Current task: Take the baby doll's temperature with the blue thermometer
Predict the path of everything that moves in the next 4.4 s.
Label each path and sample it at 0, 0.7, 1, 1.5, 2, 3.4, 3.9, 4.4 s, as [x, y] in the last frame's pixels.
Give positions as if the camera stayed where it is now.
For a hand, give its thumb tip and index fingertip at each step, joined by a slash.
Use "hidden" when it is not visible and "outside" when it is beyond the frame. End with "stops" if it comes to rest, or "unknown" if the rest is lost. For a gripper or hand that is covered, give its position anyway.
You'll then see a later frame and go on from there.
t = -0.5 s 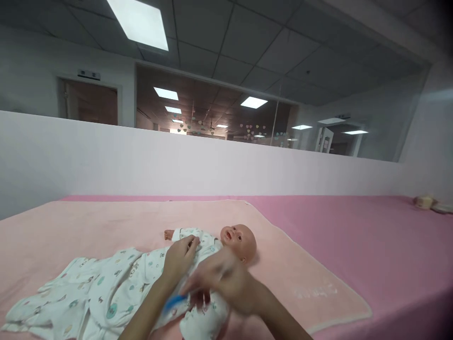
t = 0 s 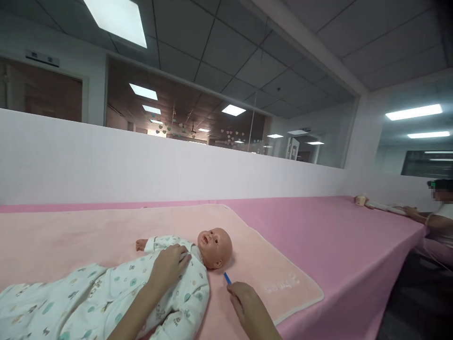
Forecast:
white patterned baby onesie: [127, 293] [116, 299] [115, 299] [112, 300] [114, 300] [123, 307] [122, 310] [123, 313]
left hand: [190, 253]/[189, 258] [187, 253]/[191, 253] [187, 250]/[190, 257] [188, 245]/[193, 248] [187, 250]/[193, 243] [179, 257]/[173, 269] [169, 271]/[172, 271] [172, 262]/[176, 262]
right hand: [235, 295]/[227, 288] [194, 250]/[186, 247] [191, 249]/[183, 247] [192, 251]/[185, 247] [192, 252]/[184, 248] [196, 250]/[191, 246] [195, 252]/[188, 250] [194, 252]/[187, 253]

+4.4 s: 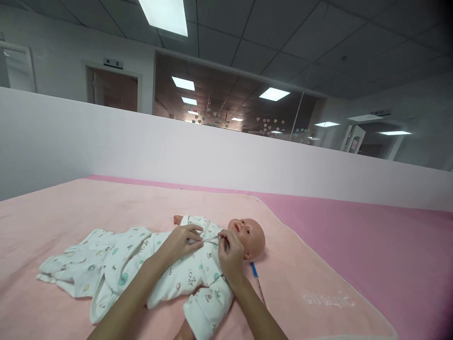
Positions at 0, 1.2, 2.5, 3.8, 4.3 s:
left hand: [203, 243]/[206, 244] [179, 259]/[179, 259] [186, 246]/[180, 250] [183, 260]/[179, 258] [184, 261]/[179, 260]

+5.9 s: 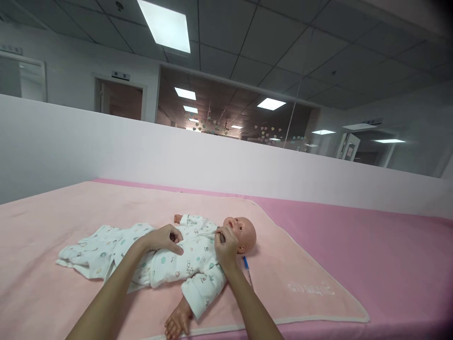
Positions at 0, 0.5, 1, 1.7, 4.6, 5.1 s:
white patterned baby onesie: [158, 261] [158, 261] [157, 261] [158, 261] [173, 234] [159, 254]
left hand: [182, 254]/[173, 245] [180, 252]/[174, 249] [180, 247]/[176, 251] [184, 245]/[181, 249] unknown
right hand: [222, 233]/[216, 235] [221, 234]/[215, 236] [221, 234]/[215, 236] [221, 234]/[214, 236] [221, 237]/[213, 237] [228, 244]/[219, 244]

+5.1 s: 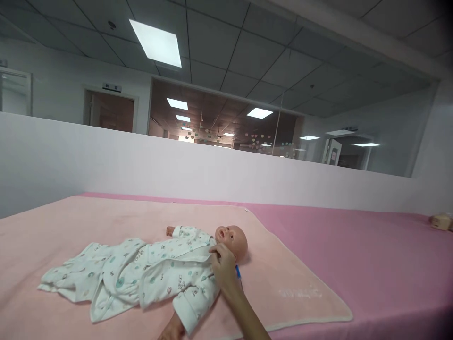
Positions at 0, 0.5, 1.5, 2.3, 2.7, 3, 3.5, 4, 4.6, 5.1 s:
blue-tipped thermometer: [240, 280] [241, 285] [200, 236] hidden hidden hidden hidden hidden hidden hidden
white patterned baby onesie: [149, 271] [140, 278] [141, 270] [140, 263] stops
right hand: [218, 255]/[210, 256] [244, 293]/[241, 290] [207, 239]/[202, 237] [199, 236]/[198, 238] [205, 246]/[200, 241] [204, 260]/[201, 261] [244, 230]/[237, 234] [243, 233]/[231, 234] [240, 233]/[226, 237] [243, 234]/[229, 236]

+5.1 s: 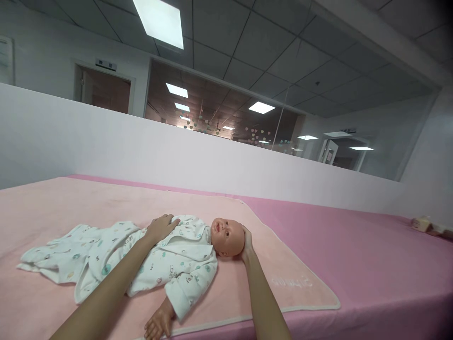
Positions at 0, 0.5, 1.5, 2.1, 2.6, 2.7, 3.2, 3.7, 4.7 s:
blue-tipped thermometer: hidden hidden hidden hidden hidden hidden [214, 219] [187, 213] [187, 211]
left hand: [179, 220]/[175, 225] [198, 237]/[200, 233] [190, 215]/[192, 216] [189, 216]/[191, 218] [189, 216]/[191, 218] [189, 217]/[191, 219] [193, 224]/[194, 226] [180, 211]/[181, 207] [173, 204]/[180, 207]
right hand: [240, 223]/[226, 225] [246, 220]/[241, 218] [198, 227]/[195, 223] [200, 227]/[197, 225] [199, 226]/[195, 224] [199, 226]/[195, 225] [224, 216]/[222, 215] [203, 219]/[199, 219] [206, 216]/[204, 212]

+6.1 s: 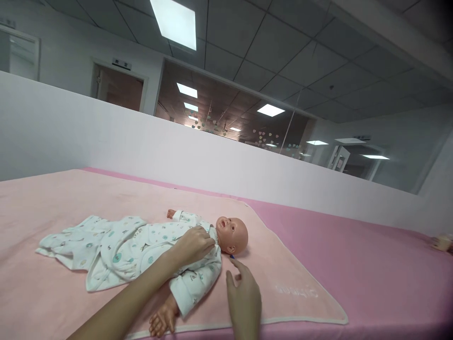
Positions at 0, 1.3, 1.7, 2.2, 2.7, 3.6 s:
left hand: [212, 243]/[207, 249] [209, 230]/[212, 233] [208, 234]/[211, 230] [206, 234]/[209, 235] [205, 232]/[211, 232] [200, 228]/[204, 232]
right hand: [232, 271]/[231, 260] [210, 233]/[203, 231] [211, 233]/[207, 231] [211, 235]/[206, 234] [211, 235]/[207, 231] [211, 239]/[205, 235]

